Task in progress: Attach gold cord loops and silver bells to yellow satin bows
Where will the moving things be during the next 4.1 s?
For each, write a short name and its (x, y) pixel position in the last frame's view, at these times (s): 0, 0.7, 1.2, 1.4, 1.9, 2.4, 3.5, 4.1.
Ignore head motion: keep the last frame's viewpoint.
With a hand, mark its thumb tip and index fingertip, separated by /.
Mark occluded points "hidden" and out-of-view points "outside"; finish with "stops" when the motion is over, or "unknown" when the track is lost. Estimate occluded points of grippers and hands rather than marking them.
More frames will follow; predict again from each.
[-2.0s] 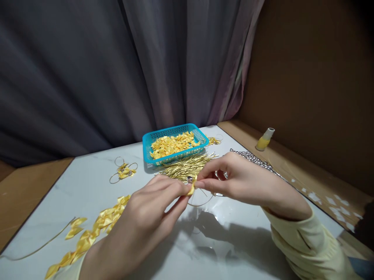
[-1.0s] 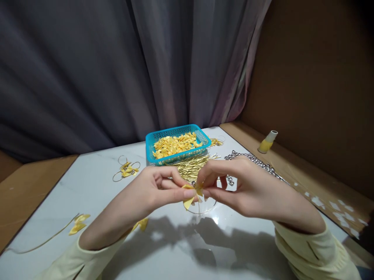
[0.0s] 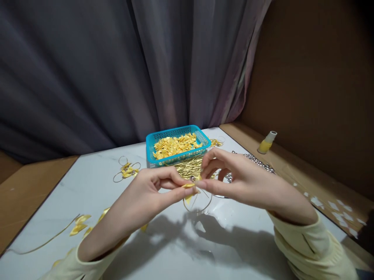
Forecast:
yellow satin bow: (189, 189) (192, 196) (196, 194) (197, 195) (195, 196) (196, 203) (196, 198) (196, 187)
gold cord loop: (198, 205) (200, 210) (202, 212) (203, 212) (202, 212) (204, 216) (204, 207) (201, 190)
small silver bell: (192, 180) (194, 186) (196, 188) (197, 188) (196, 189) (196, 195) (199, 191) (197, 181)
left hand: (197, 190)/(187, 196) (196, 196)/(190, 204) (199, 197)/(192, 204) (200, 202)/(192, 200) (197, 201)/(195, 207) (199, 210)/(197, 217) (201, 202)/(199, 206) (199, 187)/(198, 192)
right hand: (198, 186)/(206, 177) (196, 196)/(203, 195) (201, 196)/(205, 203) (205, 197)/(206, 205) (209, 198)/(207, 206) (215, 203)/(205, 205) (211, 191)/(200, 188) (211, 172)/(206, 168)

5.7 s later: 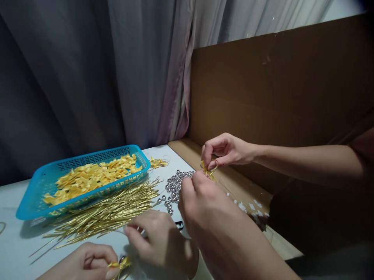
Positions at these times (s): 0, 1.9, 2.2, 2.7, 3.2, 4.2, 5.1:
yellow satin bow: hidden (107, 250) (107, 267) outside outside outside outside
gold cord loop: hidden (119, 252) outside outside outside outside outside
small silver bell: hidden hidden (112, 251) (119, 278) outside outside outside

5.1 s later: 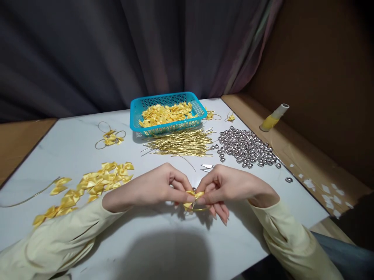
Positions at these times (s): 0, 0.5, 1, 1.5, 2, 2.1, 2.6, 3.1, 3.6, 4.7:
yellow satin bow: (192, 198) (193, 199) (192, 199) (192, 197) (193, 193) (193, 192) (192, 190) (193, 187) (193, 189) (193, 185)
gold cord loop: (199, 208) (200, 209) (202, 206) (204, 207) (207, 205) (207, 204) (206, 192) (207, 187) (207, 197) (204, 187)
small silver bell: (194, 190) (194, 192) (197, 191) (197, 188) (197, 187) (197, 187) (198, 183) (199, 180) (199, 181) hidden
left hand: (196, 201)/(190, 206) (197, 205)/(191, 208) (199, 202)/(195, 207) (198, 193)/(193, 206) (199, 205)/(193, 203) (199, 202)/(194, 203) (195, 193)/(193, 198) (197, 188)/(195, 196) (198, 184)/(199, 201) (193, 190)/(190, 200)
right hand: (196, 207)/(195, 212) (199, 206)/(203, 217) (204, 204)/(205, 211) (203, 200)/(206, 206) (205, 199)/(210, 206) (205, 199)/(209, 206) (210, 195)/(208, 202) (210, 192)/(205, 200) (203, 194)/(208, 200) (205, 190)/(203, 196)

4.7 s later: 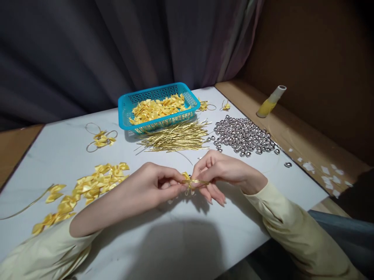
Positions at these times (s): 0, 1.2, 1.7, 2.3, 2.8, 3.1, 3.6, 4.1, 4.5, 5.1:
yellow satin bow: (188, 181) (186, 181) (187, 180) (184, 178) (157, 197) stops
gold cord loop: (199, 183) (198, 188) (213, 189) (223, 188) (223, 188) (223, 188) (223, 188) hidden hidden hidden
gold twist tie: hidden hidden (187, 189) (186, 186) (179, 153) (188, 142) (189, 154) (189, 155) (198, 144) (190, 163)
left hand: (187, 187)/(186, 196) (179, 189)/(185, 196) (182, 188)/(178, 194) (183, 179)/(190, 174) (176, 159)/(181, 140) unknown
right hand: (199, 186)/(197, 192) (193, 190)/(197, 195) (189, 187)/(196, 194) (190, 188)/(190, 188) (184, 159)/(184, 148) (196, 150)/(191, 134) (195, 154)/(195, 143) (191, 158)/(189, 150) (211, 154)/(193, 144) (213, 153)/(194, 162)

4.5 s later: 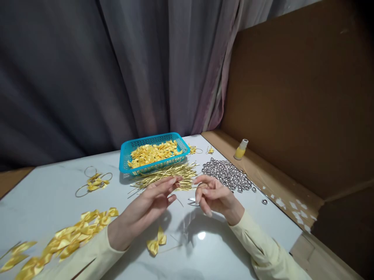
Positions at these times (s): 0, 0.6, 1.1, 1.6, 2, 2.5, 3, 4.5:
gold twist tie: (195, 187) (190, 202) (185, 229) (181, 205) (177, 208) (183, 213) (179, 233) (178, 220)
left hand: (177, 181)/(178, 181) (188, 207)/(184, 216) (184, 230)/(182, 242) (180, 208)/(178, 217) (175, 193)/(173, 197) (178, 213)/(176, 221) (178, 234)/(178, 242) (174, 225)/(178, 231)
right hand: (204, 194)/(191, 187) (206, 194)/(192, 202) (193, 220)/(188, 231) (184, 218)/(179, 201) (186, 219)/(178, 212) (195, 212)/(191, 216) (185, 231)/(184, 230) (181, 222)/(183, 224)

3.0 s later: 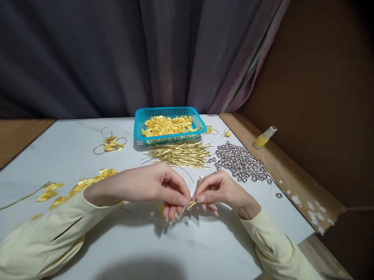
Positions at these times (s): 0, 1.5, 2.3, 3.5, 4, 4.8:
gold twist tie: (192, 205) (191, 191) (194, 192) (188, 198) (192, 193) (190, 196)
left hand: (190, 205)/(190, 212) (186, 195)/(189, 202) (190, 201)/(187, 207) (189, 202)/(183, 209) (188, 193)/(189, 193) (188, 201)/(189, 193)
right hand: (197, 204)/(196, 202) (194, 194)/(194, 196) (306, 175)/(240, 192) unknown

